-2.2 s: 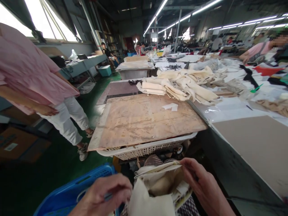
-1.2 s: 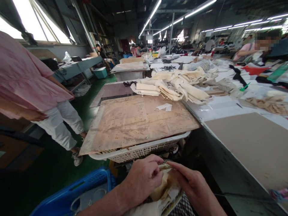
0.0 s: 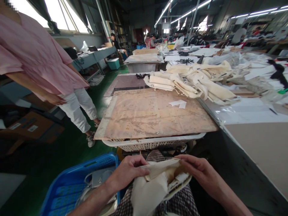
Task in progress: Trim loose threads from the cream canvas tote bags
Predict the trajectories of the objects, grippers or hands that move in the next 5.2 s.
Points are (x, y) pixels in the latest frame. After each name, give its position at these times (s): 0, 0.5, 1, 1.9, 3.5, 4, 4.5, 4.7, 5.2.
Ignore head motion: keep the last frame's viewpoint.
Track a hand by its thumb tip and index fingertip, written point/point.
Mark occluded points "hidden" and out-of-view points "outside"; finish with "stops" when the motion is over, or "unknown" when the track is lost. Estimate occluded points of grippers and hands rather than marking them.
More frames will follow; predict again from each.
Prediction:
cream canvas tote bag: (159, 184) (161, 186) (162, 189) (159, 194) (160, 185) (164, 186) (161, 182) (170, 184) (164, 179)
left hand: (149, 173)/(149, 171) (152, 174)/(150, 175) (164, 171)/(164, 171) (175, 171)/(168, 171) (152, 163)/(165, 148) (153, 170)/(163, 158) (152, 157)/(151, 161) (155, 160)/(152, 162) (150, 159)/(150, 155)
right hand: (181, 162)/(173, 161) (182, 164)/(174, 161) (183, 169)/(174, 165) (181, 173)/(172, 170) unknown

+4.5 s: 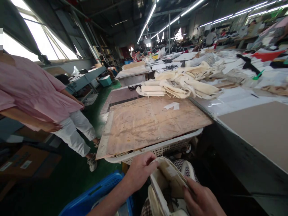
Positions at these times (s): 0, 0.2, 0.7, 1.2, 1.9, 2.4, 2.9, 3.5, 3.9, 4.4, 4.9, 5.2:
cream canvas tote bag: (170, 187) (178, 184) (173, 183) (177, 186) (179, 189) (179, 196) (185, 192) (186, 190) (187, 191) (188, 190) (185, 187) (185, 186)
left hand: (157, 163)/(156, 167) (158, 164)/(156, 167) (155, 166)/(154, 161) (160, 161)/(160, 164) (163, 163)/(166, 168) (164, 179)/(165, 183) (166, 173)/(169, 167) (171, 164)/(171, 162) (172, 166)/(176, 162) (175, 163)/(174, 164) (172, 161)/(174, 164) (166, 159)/(168, 161)
right hand: (184, 185)/(176, 183) (194, 177)/(185, 175) (185, 173)/(180, 174) (192, 184)/(186, 178) (196, 186)/(187, 179) (195, 181)/(188, 177) (197, 178)/(192, 181) (198, 179)/(190, 177) (198, 177)/(191, 173) (198, 178)/(193, 177) stops

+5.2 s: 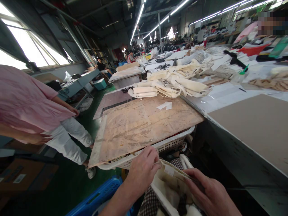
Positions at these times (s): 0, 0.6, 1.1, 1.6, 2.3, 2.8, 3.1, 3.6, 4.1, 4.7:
cream canvas tote bag: (173, 190) (175, 192) (181, 193) (181, 193) (181, 192) (181, 195) (177, 191) stops
left hand: (155, 163)/(157, 165) (153, 167)/(159, 173) (171, 170)/(166, 172) (169, 165)/(166, 169) (170, 163)/(168, 169) (171, 164)/(169, 170) (167, 170)/(164, 171) (161, 167)/(160, 169) stops
right hand: (184, 180)/(181, 179) (186, 177)/(183, 177) (188, 176)/(185, 177) (188, 178)/(180, 171) (185, 172)/(183, 179) (181, 174)/(173, 174) (178, 168)/(178, 179) (181, 175)/(172, 175) (184, 179)/(174, 174) (187, 184)/(176, 178)

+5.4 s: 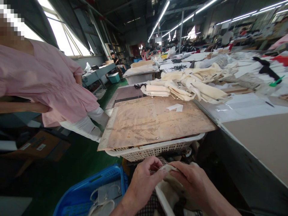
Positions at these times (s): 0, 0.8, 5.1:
cream canvas tote bag: (173, 192) (178, 198) (165, 180)
left hand: (165, 171)/(163, 173) (168, 172)/(162, 176) (151, 179)/(159, 178)
right hand: (171, 171)/(168, 173) (165, 172)/(164, 175) (181, 181)/(175, 174)

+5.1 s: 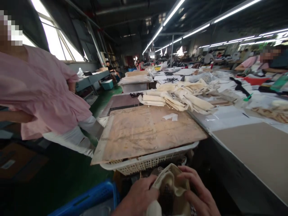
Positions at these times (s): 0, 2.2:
cream canvas tote bag: (170, 192) (163, 199)
left hand: (156, 193)/(163, 191) outside/(157, 208)
right hand: (185, 191)/(179, 184) (170, 181)/(172, 188)

